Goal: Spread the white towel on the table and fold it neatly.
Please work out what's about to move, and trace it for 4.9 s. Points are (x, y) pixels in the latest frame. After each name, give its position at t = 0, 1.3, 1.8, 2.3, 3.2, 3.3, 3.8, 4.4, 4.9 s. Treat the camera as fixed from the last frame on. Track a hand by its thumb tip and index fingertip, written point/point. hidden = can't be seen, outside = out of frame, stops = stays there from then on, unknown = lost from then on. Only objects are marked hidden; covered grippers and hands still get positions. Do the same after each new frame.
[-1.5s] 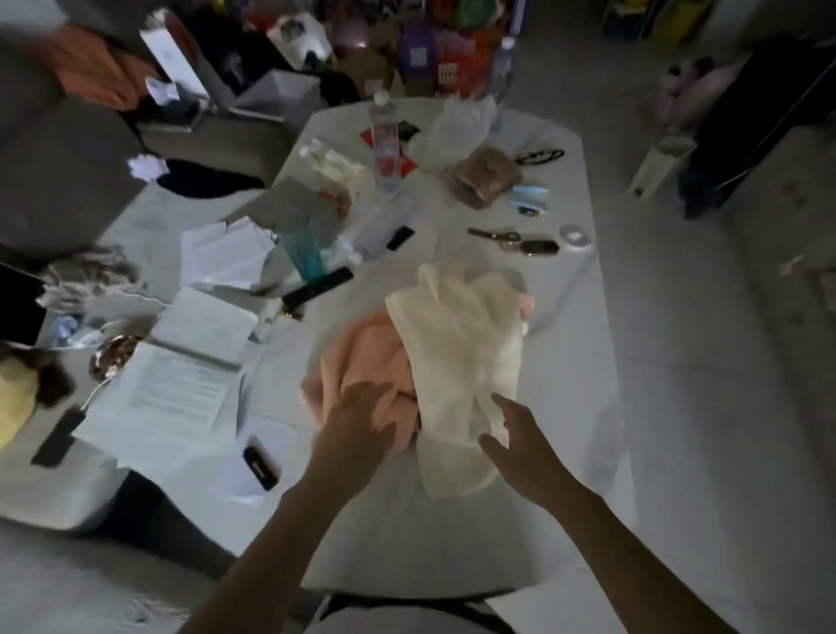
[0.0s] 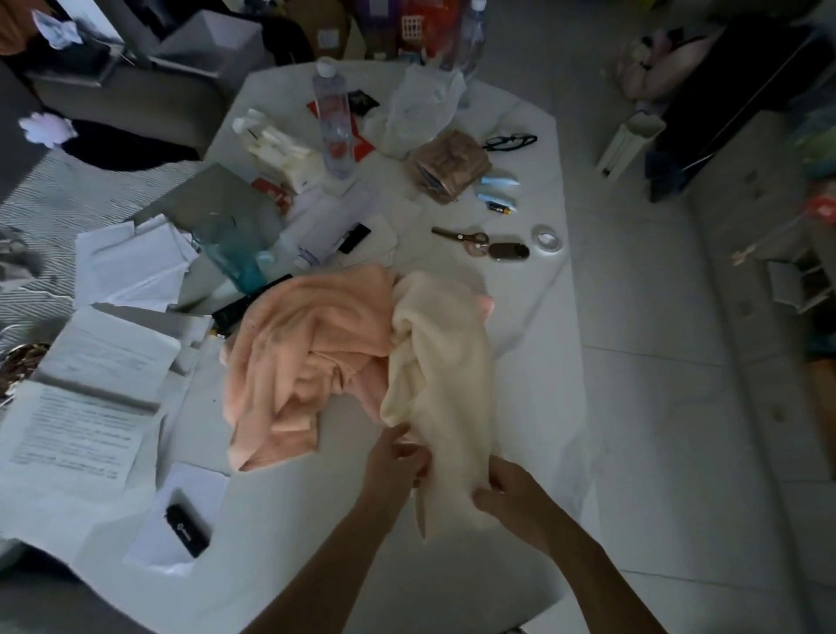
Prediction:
cream-white towel: (441, 392) (502, 491) (497, 485) (504, 522) (498, 545) (493, 548) (533, 572) outside outside
left hand: (426, 459)/(418, 437) (370, 612)/(341, 595) (520, 516)/(495, 492) (456, 586)/(445, 546) (382, 627)/(401, 602) outside/(408, 621) (301, 604)/(329, 584) outside outside
right hand: (472, 496)/(456, 472) (555, 469)/(547, 456) (545, 498)/(538, 496) (528, 493)/(507, 506) (542, 498)/(548, 510) (540, 505)/(543, 516) (618, 452)/(611, 436) (769, 397)/(804, 419) (664, 588)/(670, 597)

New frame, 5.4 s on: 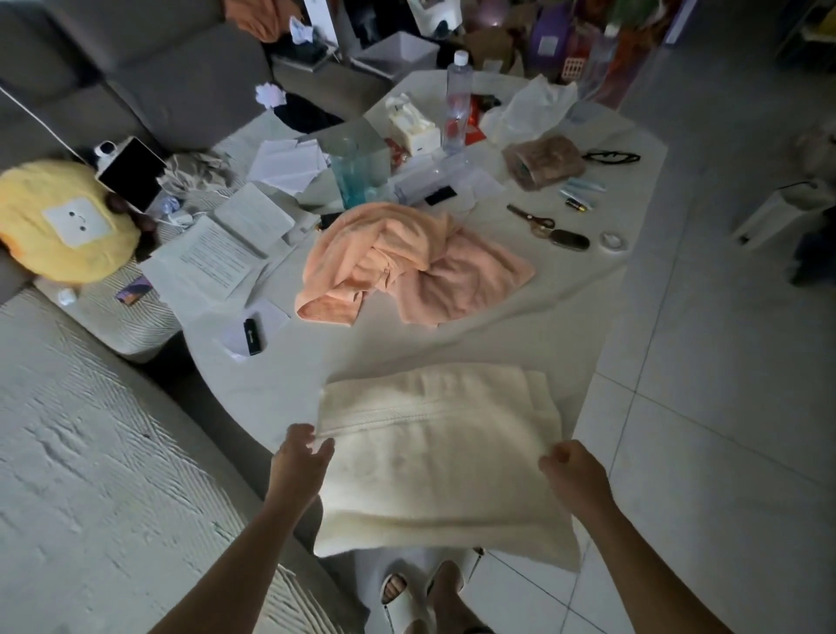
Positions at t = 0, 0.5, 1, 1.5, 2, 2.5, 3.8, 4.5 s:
cream-white towel: (441, 460) (438, 444) (451, 443) (444, 435) stops
left hand: (331, 443)/(313, 438) (342, 399)/(332, 418) (362, 409)/(364, 406) (350, 379)/(343, 383) (363, 377)/(365, 375) (355, 397)/(339, 384) (353, 356)/(348, 357) (337, 518)/(336, 494)
right hand: (543, 462)/(549, 459) (509, 376)/(516, 388) (538, 388)/(545, 399) (539, 386)/(544, 399) (536, 388)/(538, 399) (540, 389)/(540, 391) (544, 395)/(551, 397) (549, 514)/(543, 500)

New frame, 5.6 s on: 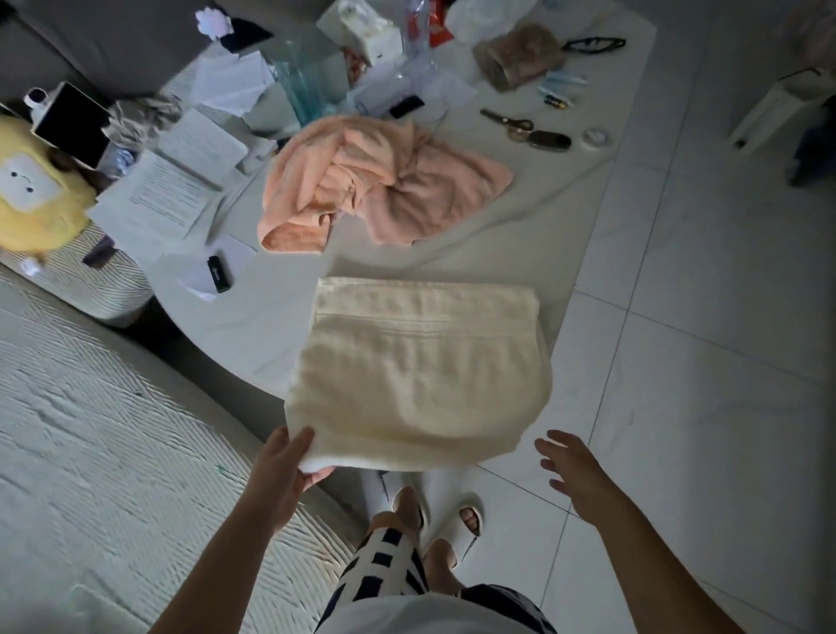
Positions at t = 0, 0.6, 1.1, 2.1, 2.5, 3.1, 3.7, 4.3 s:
cream-white towel: (422, 373) (426, 385) (423, 356) (417, 321) (423, 321) (422, 325) (424, 331) (429, 328)
left hand: (311, 431)/(317, 426) (301, 438)/(295, 406) (296, 424)/(301, 389) (313, 266)/(314, 272) (307, 285)/(293, 293) (295, 319)/(294, 329) (312, 353)/(301, 352) (374, 332)/(366, 294)
right hand: (532, 442)/(540, 433) (512, 470)/(514, 468) (556, 422)/(539, 384) (532, 289)/(536, 306) (539, 300)/(548, 305) (532, 349)/(544, 340) (540, 351)/(540, 358) (370, 330)/(382, 292)

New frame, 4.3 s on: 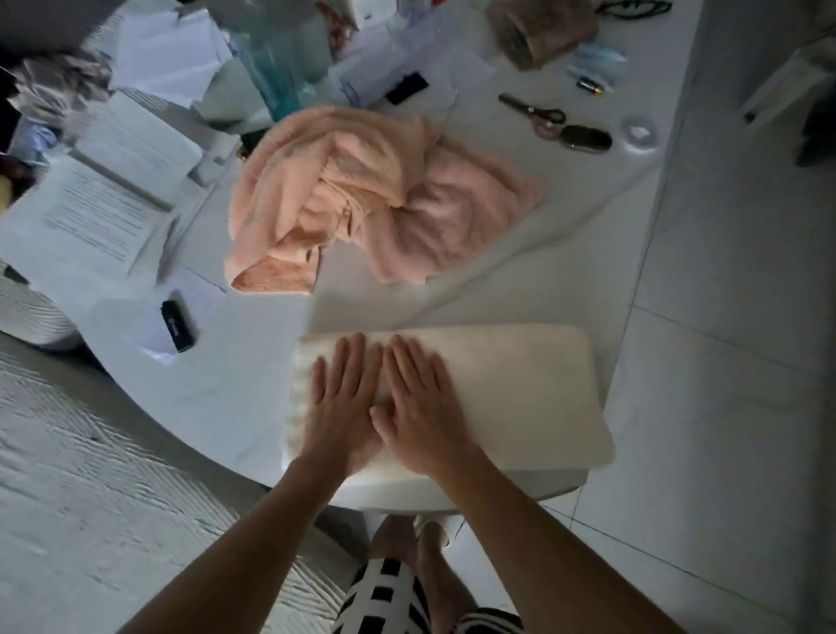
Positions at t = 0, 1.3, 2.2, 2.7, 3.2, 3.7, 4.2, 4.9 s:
cream-white towel: (453, 396) (446, 398) (482, 380) (491, 401) (497, 429) (501, 380) (500, 372) (496, 380)
left hand: (384, 401)/(371, 351) (330, 388)/(280, 359) (416, 450)/(401, 407) (398, 496)/(426, 456) (416, 521)/(417, 486) (479, 335)/(461, 316) (461, 299)/(457, 303) (489, 299)/(479, 285)
right hand: (381, 405)/(392, 351) (574, 414)/(602, 403) (507, 452)/(527, 443) (500, 544)/(512, 474) (540, 562)/(542, 525) (567, 358)/(590, 329) (577, 321)/(575, 316) (571, 330)/(565, 324)

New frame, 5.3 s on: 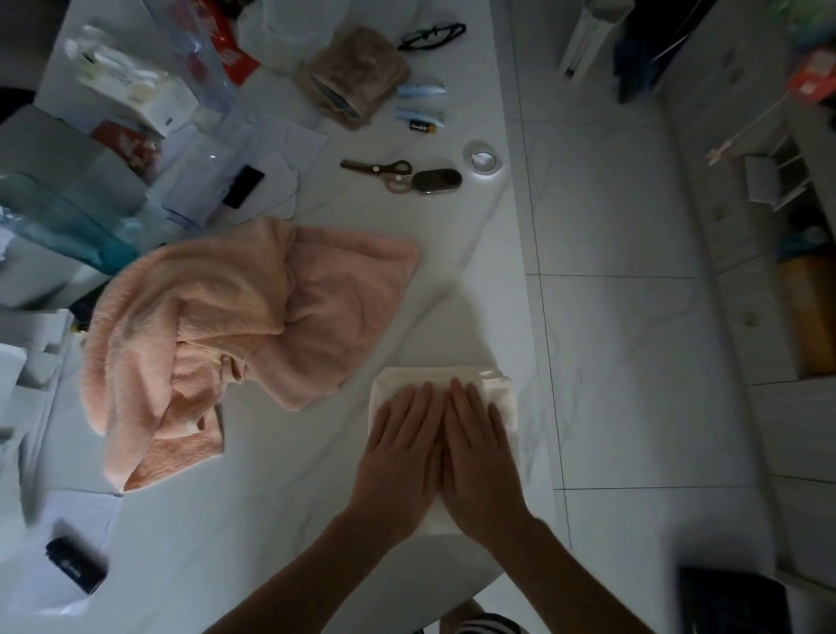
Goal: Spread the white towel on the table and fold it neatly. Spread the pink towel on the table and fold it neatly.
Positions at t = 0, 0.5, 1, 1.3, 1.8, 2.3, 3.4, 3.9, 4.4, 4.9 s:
cream-white towel: (441, 442) (440, 449) (452, 446) (463, 292) (454, 279) (456, 267) stops
peach-pink towel with white tag: (180, 337) (180, 337) (180, 337) (180, 337) (180, 337) (186, 330) (422, 515) (410, 520) (433, 530) (441, 548)
left hand: (437, 445)/(438, 399) (419, 434)/(397, 387) (401, 440)/(406, 443) (407, 283)/(398, 273) (451, 302)/(443, 276) (252, 320)/(200, 283) (399, 490)/(398, 498) (381, 542)/(357, 532) (332, 567)/(372, 544) (331, 603)/(351, 554)
right hand: (438, 446)/(447, 397) (464, 434)/(500, 386) (512, 421)/(507, 447) (530, 291)/(520, 307) (485, 274)/(488, 240) (429, 336)/(420, 290) (441, 396)/(457, 378) (445, 505)/(453, 493) (508, 455)/(476, 464) (528, 473)/(506, 492)

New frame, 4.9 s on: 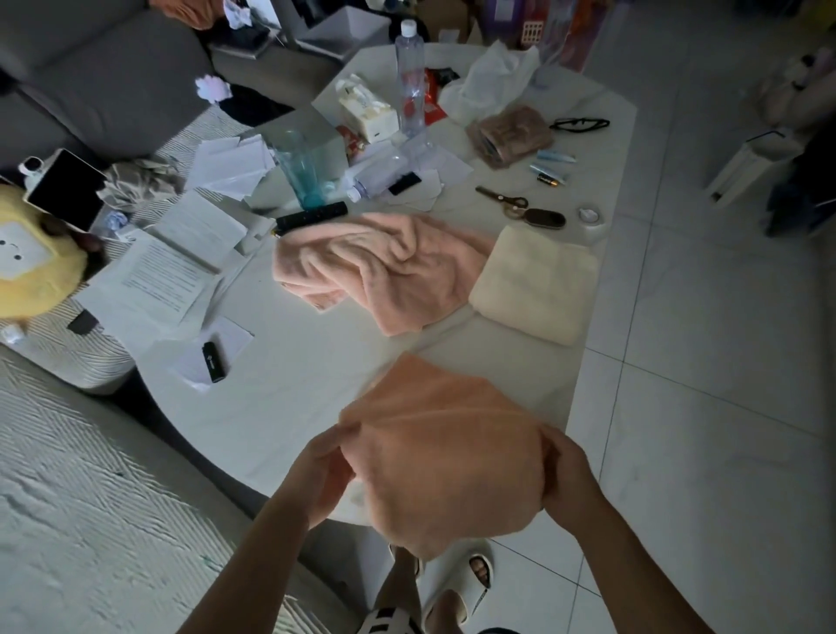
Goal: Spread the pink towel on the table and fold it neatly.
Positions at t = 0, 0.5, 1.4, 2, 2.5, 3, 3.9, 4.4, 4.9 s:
peach-pink towel with white tag: (444, 451) (423, 390) (406, 433) (408, 435) (396, 438) (390, 438) (369, 432) (375, 429) (378, 423)
left hand: (362, 421)/(383, 411) (290, 302)/(291, 293) (337, 448)/(336, 442) (337, 388)/(352, 391) (313, 373)/(324, 392) (292, 482)/(287, 448) (261, 406)/(264, 412) (253, 421)/(240, 401) (362, 375)/(365, 365)
right hand: (534, 424)/(510, 429) (517, 309)/(509, 272) (463, 406)/(476, 397) (499, 396)/(495, 395) (436, 370)/(442, 361) (309, 407)/(311, 398) (306, 402)/(313, 393) (318, 387)/(306, 372) (414, 354)/(419, 363)

